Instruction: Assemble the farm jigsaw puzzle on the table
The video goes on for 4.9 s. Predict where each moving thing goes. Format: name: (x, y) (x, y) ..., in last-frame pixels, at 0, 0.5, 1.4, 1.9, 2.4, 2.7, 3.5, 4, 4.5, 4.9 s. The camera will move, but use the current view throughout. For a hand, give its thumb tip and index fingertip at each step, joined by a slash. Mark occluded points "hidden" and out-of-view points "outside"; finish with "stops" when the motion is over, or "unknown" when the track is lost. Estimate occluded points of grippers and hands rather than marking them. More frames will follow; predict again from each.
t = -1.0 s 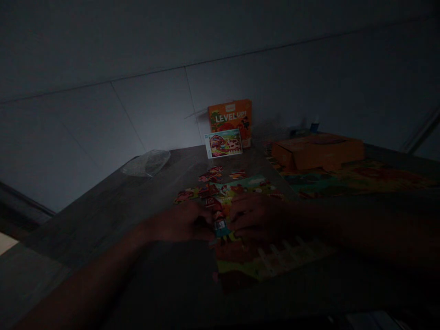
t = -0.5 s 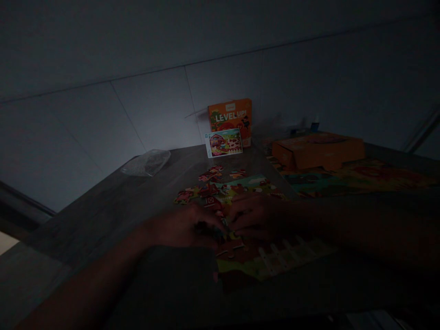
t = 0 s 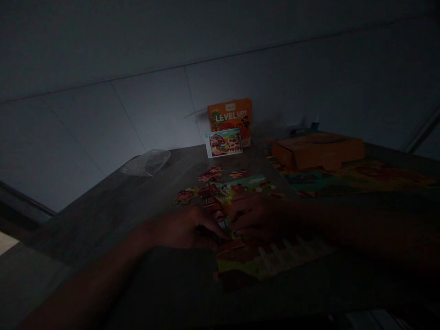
red barn puzzle piece: (208, 190) (208, 190) (208, 190) (208, 190) (208, 190) (208, 190) (196, 182) (188, 179) stops
left hand: (217, 252)/(234, 247) (218, 251)/(234, 246) (219, 249)/(236, 249) (223, 259)/(239, 259) (225, 258)/(237, 264) (220, 241)/(213, 252) (216, 203)/(221, 190) (205, 199)/(210, 199) (208, 208)/(217, 206) (199, 194)/(204, 195)
right hand: (239, 234)/(237, 235) (239, 233)/(236, 235) (240, 238)/(243, 237) (252, 252)/(254, 253) (249, 276)/(260, 281) (247, 212)/(261, 214) (240, 210)/(248, 209) (240, 192)/(237, 182) (241, 191)/(242, 188) (240, 191)/(239, 191)

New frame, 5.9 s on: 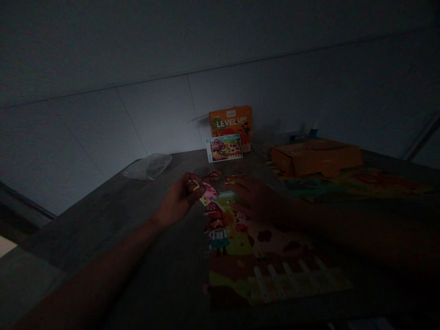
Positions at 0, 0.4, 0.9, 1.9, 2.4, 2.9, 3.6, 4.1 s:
pink pig puzzle piece: (208, 192) (225, 214) (216, 219) (223, 225) (226, 222) (225, 221) (214, 208) (213, 205)
left hand: (208, 189)/(202, 185) (223, 211)/(220, 209) (220, 209)/(219, 210) (218, 232)/(221, 227) (220, 223)/(221, 221) (222, 235)/(220, 219) (211, 198)/(210, 199) (218, 210)/(213, 206)
right hand: (234, 204)/(224, 189) (232, 219)/(216, 200) (236, 217)/(227, 219) (234, 229)/(233, 225) (232, 231)/(232, 222) (233, 230)/(231, 222) (234, 224)/(222, 214) (234, 226)/(225, 220)

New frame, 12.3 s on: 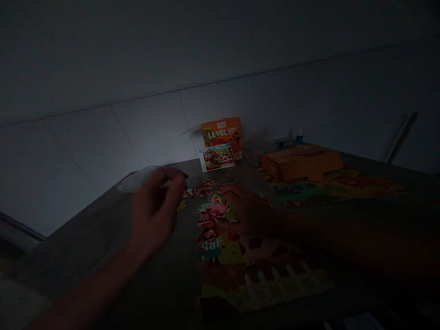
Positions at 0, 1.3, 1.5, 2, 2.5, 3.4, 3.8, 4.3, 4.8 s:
pink pig puzzle piece: (219, 207) (212, 225) (211, 225) (207, 223) (208, 221) (210, 224) (209, 229) (193, 256) (185, 303)
left hand: (186, 188)/(188, 188) (221, 222)/(218, 207) (205, 227)/(206, 219) (200, 219)/(207, 217) (212, 227)/(215, 211) (207, 217)/(209, 215) (209, 221)/(213, 220) (203, 250)/(202, 250) (194, 306)/(191, 287)
right hand: (218, 228)/(223, 208) (221, 228)/(217, 220) (222, 227)/(220, 221) (223, 227)/(217, 221) (224, 234)/(208, 219) (225, 224)/(213, 215) (224, 230)/(223, 229) (228, 231)/(225, 233) (229, 231)/(227, 234)

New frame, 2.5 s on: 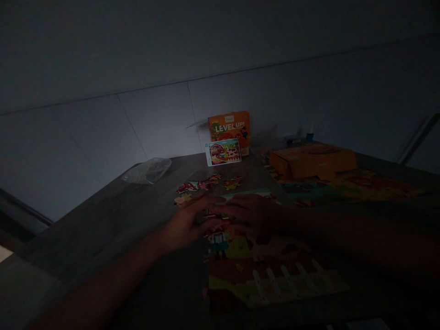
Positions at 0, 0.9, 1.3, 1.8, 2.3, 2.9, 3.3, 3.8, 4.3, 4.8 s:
pink pig puzzle piece: (215, 214) (217, 216) (216, 221) (200, 246) (192, 290) (192, 296) (192, 296) (192, 298) stops
left hand: (220, 219)/(223, 204) (215, 209)/(216, 207) (216, 213)/(220, 213) (210, 241)/(208, 242) (201, 294)/(197, 276) (193, 309)/(208, 274) (194, 295)/(201, 272) (192, 297)/(203, 278) (191, 293)/(202, 279) (192, 293)/(204, 279)
right hand: (231, 227)/(216, 211) (233, 217)/(221, 207) (232, 223)/(230, 222) (235, 225)/(231, 226) stops

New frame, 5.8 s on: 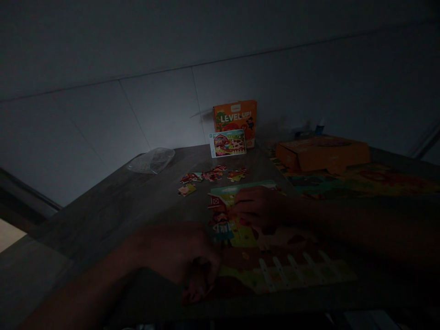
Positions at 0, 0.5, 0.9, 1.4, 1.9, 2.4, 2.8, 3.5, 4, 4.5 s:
yellow-green puzzle piece with pink patch: (187, 189) (187, 189) (187, 189) (187, 189) (190, 189) (197, 194) (203, 198) (200, 193) stops
left hand: (194, 286)/(208, 294) (198, 289)/(213, 299) (198, 282)/(211, 289) (207, 261)/(211, 260) (191, 192)/(188, 191) unknown

